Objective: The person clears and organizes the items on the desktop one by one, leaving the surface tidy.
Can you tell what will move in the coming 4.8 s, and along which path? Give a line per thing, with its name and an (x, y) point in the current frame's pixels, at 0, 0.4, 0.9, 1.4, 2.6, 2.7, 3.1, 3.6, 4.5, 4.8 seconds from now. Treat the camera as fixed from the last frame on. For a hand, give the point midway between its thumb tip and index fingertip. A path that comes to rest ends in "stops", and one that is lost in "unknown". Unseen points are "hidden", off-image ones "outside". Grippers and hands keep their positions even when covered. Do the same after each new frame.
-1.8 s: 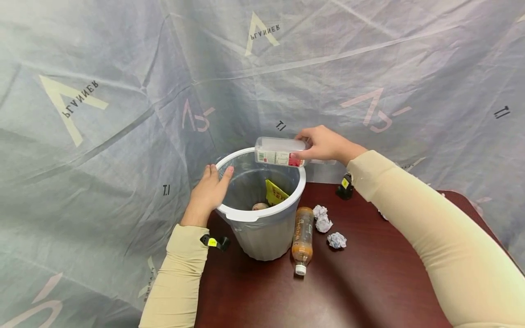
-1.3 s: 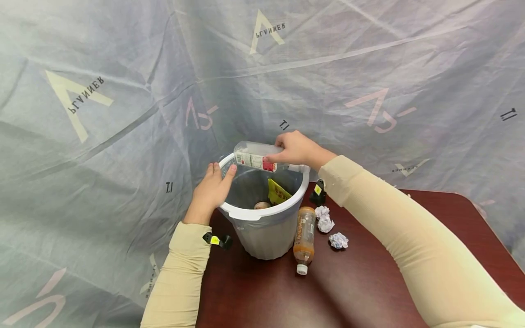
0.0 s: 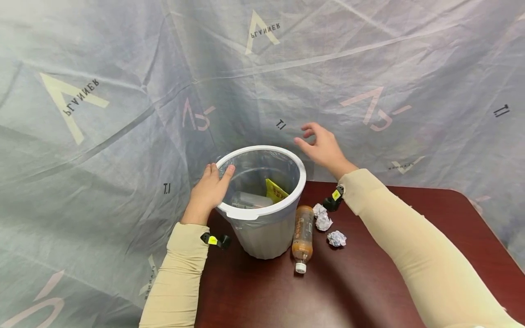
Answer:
orange-labeled plastic bottle: (303, 237) (303, 237) (303, 237) (304, 238) (317, 207) (319, 203) (321, 180) (319, 158) (280, 141) (268, 150)
right hand: (298, 135) (320, 157) (313, 196) (305, 213) (314, 191) (315, 186) (318, 169) (315, 147) (274, 132) (260, 140)

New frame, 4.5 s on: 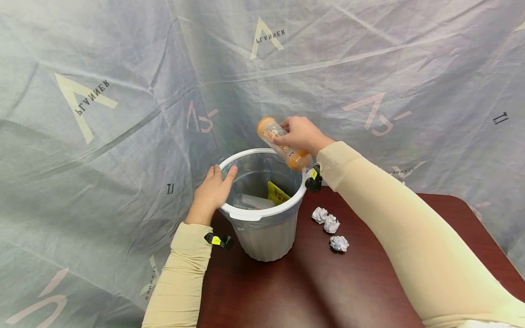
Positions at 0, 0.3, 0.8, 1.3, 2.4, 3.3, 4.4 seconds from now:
orange-labeled plastic bottle: (284, 144) (271, 153) (270, 171) (268, 192) stops
crumpled paper ball: (319, 215) (319, 215) (319, 215) (319, 215) (319, 215) (319, 215) (324, 201)
right hand: (277, 135) (264, 143) (260, 163) (264, 153) (324, 159) (318, 202) (325, 200)

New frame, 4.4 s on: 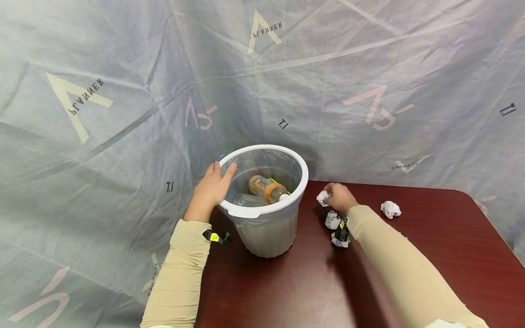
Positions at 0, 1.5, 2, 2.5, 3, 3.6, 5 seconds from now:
crumpled paper ball: (324, 198) (307, 146) (290, 142) (281, 146) (285, 180) stops
right hand: (326, 196) (310, 143) (292, 141) (281, 145) (288, 140) (323, 152) (331, 203)

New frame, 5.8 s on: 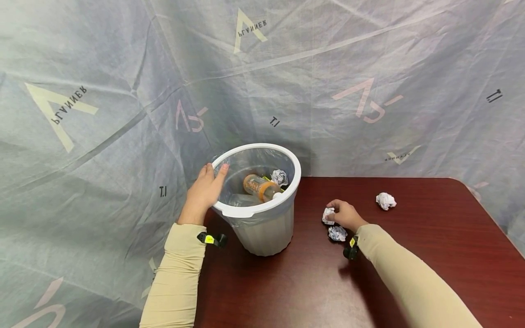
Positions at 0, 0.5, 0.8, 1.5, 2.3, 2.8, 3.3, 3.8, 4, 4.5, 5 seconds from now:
crumpled paper ball: (329, 216) (331, 202) (331, 188) (319, 159) (291, 141) (272, 146) (263, 171) stops
right hand: (327, 213) (331, 199) (331, 185) (319, 156) (290, 138) (270, 143) (267, 141) (299, 141) (314, 153) (333, 186) (335, 213)

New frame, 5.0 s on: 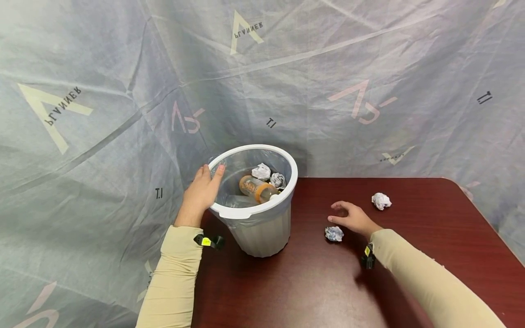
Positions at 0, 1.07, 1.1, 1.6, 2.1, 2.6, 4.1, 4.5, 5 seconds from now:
crumpled paper ball: (334, 233) (333, 219) (333, 216) (328, 183) (313, 156) (287, 145) hidden hidden hidden
right hand: (331, 214) (331, 218) (331, 215) (327, 180) (312, 153) (286, 142) (346, 143) (369, 161) (372, 192)

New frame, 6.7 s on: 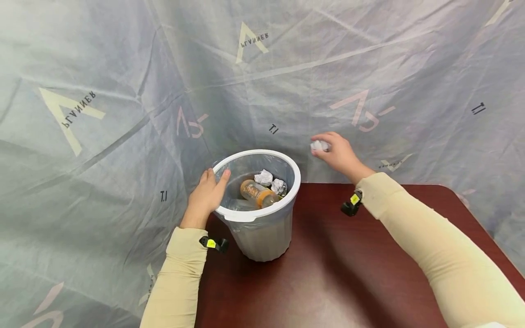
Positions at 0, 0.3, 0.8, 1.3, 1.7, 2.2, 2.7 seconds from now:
crumpled paper ball: (319, 147) (292, 149) (278, 164) (271, 182) stops
right hand: (314, 147) (285, 149) (268, 166) stops

